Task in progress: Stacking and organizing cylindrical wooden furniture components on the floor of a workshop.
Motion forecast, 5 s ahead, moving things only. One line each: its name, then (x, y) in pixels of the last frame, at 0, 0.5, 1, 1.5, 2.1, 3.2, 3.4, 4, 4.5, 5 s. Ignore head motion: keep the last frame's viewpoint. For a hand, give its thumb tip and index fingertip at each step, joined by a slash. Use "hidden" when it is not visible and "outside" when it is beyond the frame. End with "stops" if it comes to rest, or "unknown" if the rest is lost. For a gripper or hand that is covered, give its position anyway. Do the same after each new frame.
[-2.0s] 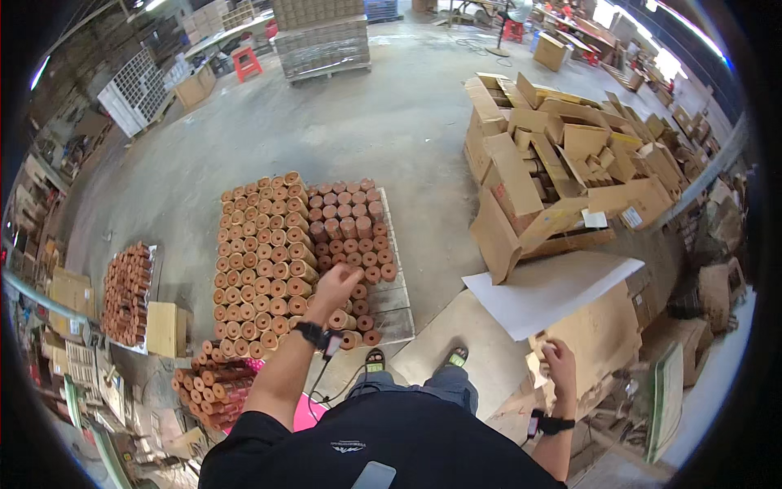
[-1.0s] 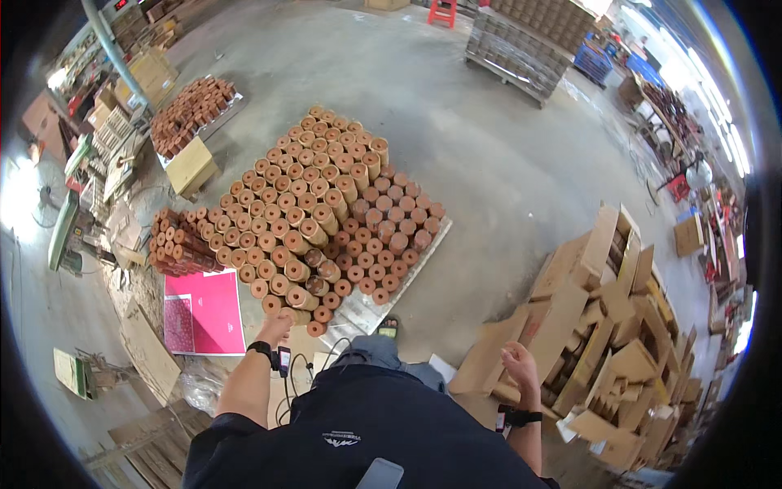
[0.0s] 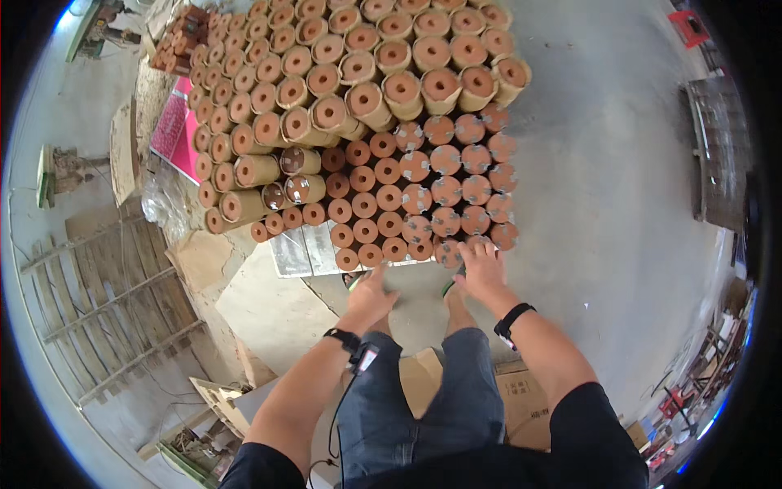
reddish-brown wooden cylinder: (450, 254) (412, 245) (311, 259) (318, 240) stops
reddish-brown wooden cylinder: (478, 249) (446, 271) (372, 289) (349, 270) (309, 257) (296, 242) stops
reddish-brown wooden cylinder: (417, 198) (417, 198) (417, 198) (417, 198) (411, 197) (308, 269) (302, 264) stops
reddish-brown wooden cylinder: (417, 229) (417, 229) (417, 229) (417, 229) hidden (444, 216) (391, 258) (330, 269) (323, 261) (323, 261)
reddish-brown wooden cylinder: hidden hidden hidden hidden hidden (434, 190) (434, 190) (446, 189) (342, 292) (281, 262)
left hand: (398, 294)/(384, 266) (416, 262)/(395, 230) (325, 267)/(302, 259) (336, 264)/(324, 252) (305, 257)/(302, 251) (312, 266)/(298, 271) (326, 285)/(330, 281) (327, 267)/(327, 267) (339, 306)/(331, 289) (287, 253)/(279, 257)
right hand: (459, 280)/(461, 248) (450, 286)/(454, 252) (380, 270)/(377, 273) (356, 256)/(346, 266) (436, 212)/(423, 178) (459, 231)/(468, 200) (404, 272)/(420, 242) (463, 202)/(466, 169) (356, 288)/(362, 279) (489, 202)/(497, 171)

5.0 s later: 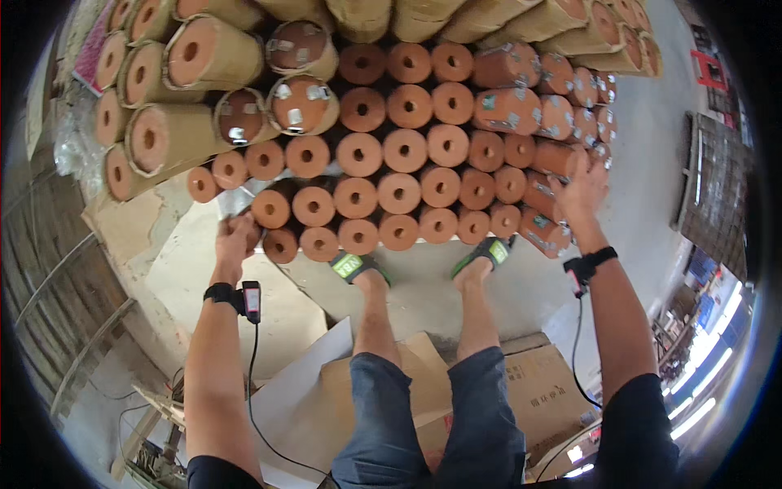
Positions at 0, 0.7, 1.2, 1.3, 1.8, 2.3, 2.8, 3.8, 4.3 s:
reddish-brown wooden cylinder: (558, 159) (376, 221) (425, 189) (423, 184) (437, 194) (422, 191) hidden hidden hidden
reddish-brown wooden cylinder: hidden hidden (483, 164) (479, 163) (451, 190) (483, 187) (464, 179) (415, 171) (411, 168)
reddish-brown wooden cylinder: hidden hidden hidden hidden (534, 118) (505, 74) (529, 149) (468, 176) (461, 190)
reddish-brown wooden cylinder: hidden hidden hidden hidden hidden hidden hidden (544, 130) (519, 231)
left hand: (251, 216)/(236, 219) (395, 240)/(352, 205) (427, 213)/(401, 164) (430, 209)/(403, 162) (445, 233)/(431, 172) (487, 218)/(471, 162) (459, 208)/(446, 154) (443, 201)/(397, 149) (442, 194)/(393, 147)
right hand: (561, 181)/(581, 149) (501, 169)/(515, 117) (481, 177)/(511, 142) (468, 180)/(508, 143) (473, 166)/(464, 175) (510, 97)/(525, 58) (547, 144)/(567, 112) (539, 149)/(558, 106) (534, 213)/(523, 223)

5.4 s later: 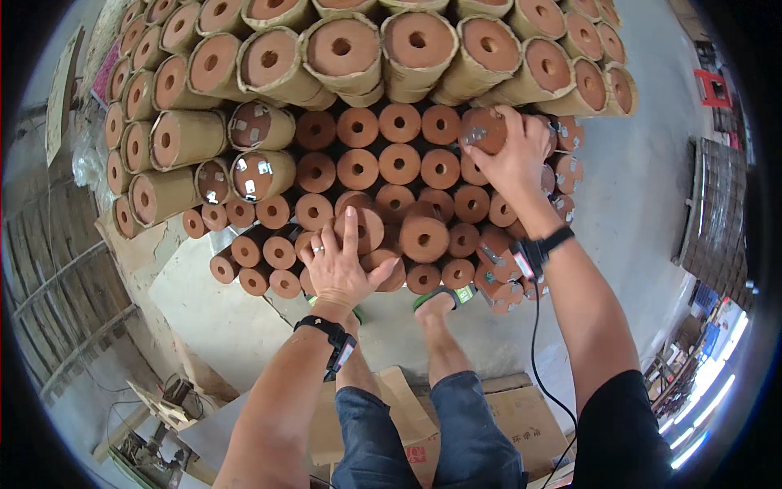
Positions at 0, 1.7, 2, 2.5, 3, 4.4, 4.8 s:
reddish-brown wooden cylinder: (485, 131) (395, 189) stops
reddish-brown wooden cylinder: hidden (535, 175) (467, 167) (444, 170) (437, 192) stops
reddish-brown wooden cylinder: hidden hidden hidden hidden hidden (561, 133) (587, 135)
left hand: (394, 261)/(349, 209) (396, 261)/(344, 209) (391, 262)/(340, 211) stops
right hand: (483, 150)/(506, 108) (525, 193)/(532, 161) (492, 163)/(491, 151) (450, 199)/(463, 167) (473, 179)/(483, 142) (502, 168)/(513, 178) (576, 141)/(604, 143)

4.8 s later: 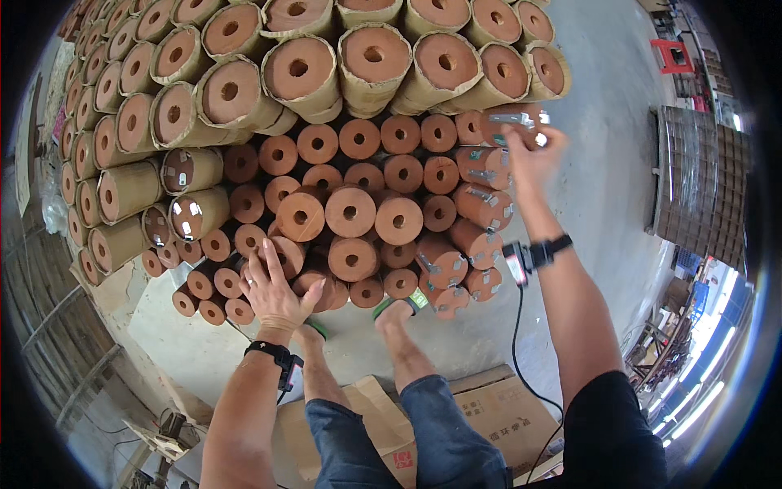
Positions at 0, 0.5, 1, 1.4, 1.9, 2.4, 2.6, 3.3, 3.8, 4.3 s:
reddish-brown wooden cylinder: (513, 125) (385, 172) (360, 160) stops
reddish-brown wooden cylinder: (485, 166) (485, 166) (489, 162) (452, 148) (407, 174) stops
reddish-brown wooden cylinder: (485, 205) (485, 205) (485, 205) (488, 200) (493, 193) (497, 185) (476, 185) (455, 189) (448, 193) (448, 193)
reddish-brown wooden cylinder: (441, 260) (441, 260) (441, 260) (441, 260) (441, 260) (441, 260) (441, 260) (441, 260) (423, 266) (400, 269)
right hand: (505, 132)/(539, 129) (398, 129)/(399, 148) (480, 173)/(509, 141) (483, 123)/(466, 121) (426, 147)/(432, 150) (490, 196)/(518, 168) (495, 157)/(497, 154) (447, 179)/(460, 158) (430, 289)/(440, 247) (426, 260)/(397, 264)

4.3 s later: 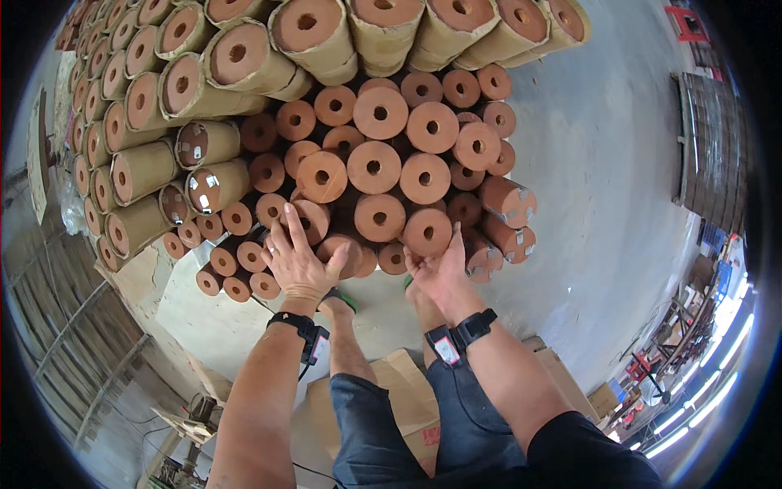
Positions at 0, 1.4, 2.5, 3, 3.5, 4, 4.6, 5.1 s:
reddish-brown wooden cylinder: (428, 232) (422, 247) stops
reddish-brown wooden cylinder: (481, 257) (463, 222) stops
reddish-brown wooden cylinder: (508, 200) (508, 200) (498, 194) (490, 189) stops
reddish-brown wooden cylinder: (512, 238) (512, 238) (512, 238) (512, 238) (492, 281) (382, 271) stops
left hand: (345, 245)/(285, 206) (342, 246)/(284, 207) (342, 247)/(282, 209) (336, 249)/(278, 210) (340, 247)/(284, 208) (330, 245)/(274, 204) (307, 262)/(291, 233) (300, 255)/(287, 234)
right hand: (454, 223)/(425, 228) (476, 208)/(455, 204) (509, 158)/(495, 166) (503, 211)/(518, 186) (501, 277)/(501, 258) (405, 261)/(392, 254) (394, 286)/(413, 270) (370, 283)/(357, 254)

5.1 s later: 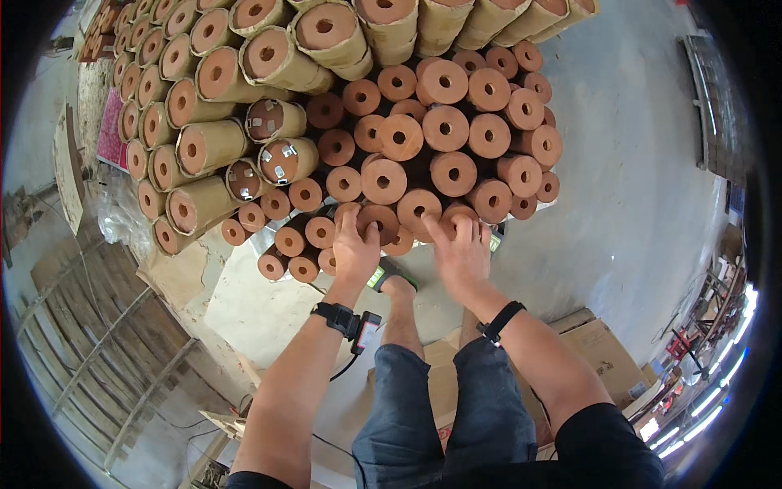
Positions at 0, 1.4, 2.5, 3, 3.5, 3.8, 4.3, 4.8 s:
reddish-brown wooden cylinder: (376, 224) (355, 220) (355, 218) (349, 228) (296, 240) (296, 239) (292, 243) (287, 289)
reddish-brown wooden cylinder: (384, 181) (374, 179) (381, 179) (366, 187) (303, 204) (305, 202) (304, 207) (299, 274)
reddish-brown wooden cylinder: (419, 210) (411, 206) (419, 206) (406, 212) (343, 218) (343, 219) (341, 220) (334, 285)
reddish-brown wooden cylinder: (459, 221) (488, 201) (493, 195) (487, 198) (479, 196) (478, 197) (476, 197) hidden
left hand: (371, 225)/(357, 206) (392, 250)/(401, 203) (401, 241)/(419, 209) (390, 248)/(399, 225) (339, 263)/(336, 229) (337, 266)/(335, 231) (338, 264)/(336, 231) (331, 336)/(324, 307)
right hand: (443, 244)/(430, 215) (508, 253)/(506, 235) (456, 215)/(453, 195) (480, 214)/(482, 197) (488, 199)/(524, 182) (484, 199)/(516, 175) (487, 195)/(475, 158) (488, 190)/(462, 169)

